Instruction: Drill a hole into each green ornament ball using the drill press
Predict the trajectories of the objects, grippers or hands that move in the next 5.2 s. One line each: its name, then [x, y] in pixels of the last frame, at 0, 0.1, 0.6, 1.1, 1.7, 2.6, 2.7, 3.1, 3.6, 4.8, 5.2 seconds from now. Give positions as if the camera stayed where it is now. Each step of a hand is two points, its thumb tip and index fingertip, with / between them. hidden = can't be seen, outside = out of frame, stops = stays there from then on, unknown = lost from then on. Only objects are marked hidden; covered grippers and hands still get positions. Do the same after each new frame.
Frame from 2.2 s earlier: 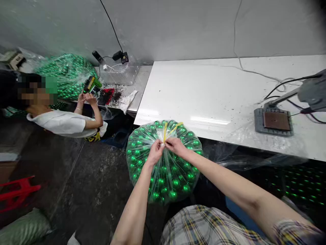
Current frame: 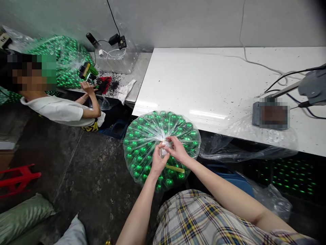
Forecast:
clear plastic bag of green ornament balls: [161, 150] [161, 150] [162, 150] [162, 151] [162, 153] [161, 153] [161, 154] [161, 157] [161, 156] [161, 153] [162, 153]
yellow tie strip: [170, 167] [165, 163] [167, 158] [171, 146] [170, 132] [165, 132] [164, 133] [164, 135] [164, 133] [164, 134] [172, 135]
left hand: [169, 151]/[164, 146] [160, 146]/[160, 144] [166, 145]/[166, 143] [164, 141]/[166, 138] [163, 139]/[164, 139] [159, 142]/[160, 140] [158, 142]/[160, 141] [158, 144]/[159, 143] [160, 143]/[159, 144] [163, 141]/[160, 141] [167, 143]/[164, 139]
right hand: [163, 145]/[165, 140] [165, 145]/[166, 143] [167, 143]/[168, 139] [168, 130]/[168, 130] [166, 137]/[167, 134] [161, 140]/[161, 136] unknown

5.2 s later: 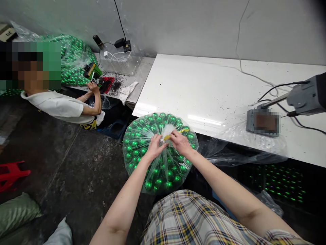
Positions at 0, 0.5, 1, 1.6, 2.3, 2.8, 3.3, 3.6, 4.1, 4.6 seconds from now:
yellow tie strip: [171, 135] [167, 142] [168, 140] [168, 134] stops
left hand: [166, 143]/[164, 140] [166, 143]/[166, 144] [169, 141]/[168, 142] [168, 139]/[167, 142] [167, 142]/[168, 142] [168, 143]/[167, 143] stops
right hand: [167, 140]/[168, 137] [165, 134]/[167, 131] [174, 133]/[178, 132] [171, 131]/[171, 130] [167, 139]/[168, 139] [169, 142]/[169, 139] [166, 142]/[167, 138] [168, 136]/[168, 134] [169, 143]/[169, 141] unknown

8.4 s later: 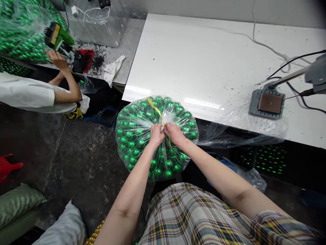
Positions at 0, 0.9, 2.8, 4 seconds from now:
clear plastic bag of green ornament balls: [156, 137] [157, 139] [154, 151] [153, 155]
yellow tie strip: [162, 122] [161, 124] [146, 141] [217, 120]
left hand: [162, 130]/[164, 131] [165, 131]/[163, 130] [156, 137]/[156, 133] [151, 138]/[145, 127]
right hand: [162, 128]/[163, 126] [162, 127]/[161, 127] [135, 157]/[149, 154] [210, 115]/[205, 121]

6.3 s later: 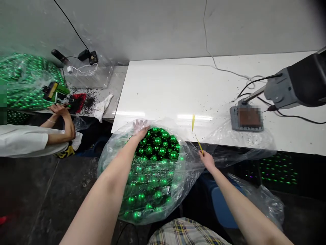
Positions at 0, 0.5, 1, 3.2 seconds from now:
clear plastic bag of green ornament balls: [150, 171] [145, 171] [143, 180] [188, 168]
yellow tie strip: [198, 141] [197, 147] [202, 152] [269, 165]
green ornament ball: hidden [161, 139] [165, 143] [233, 140]
left hand: [150, 126]/[150, 124] [164, 142]/[164, 133] [159, 139]/[165, 132] [229, 141]/[234, 140]
right hand: [197, 152]/[200, 151] [197, 156]/[197, 156] [200, 163]/[201, 162] [270, 168]/[271, 168]

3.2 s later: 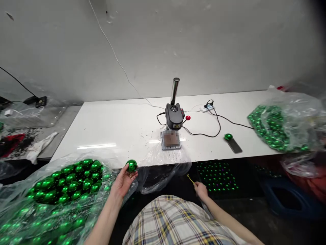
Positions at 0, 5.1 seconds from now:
green ornament ball: [131, 166] [128, 191]
left hand: [129, 167]/[131, 166] [130, 192]/[124, 190]
right hand: [192, 184]/[194, 184] [163, 193]/[162, 190]

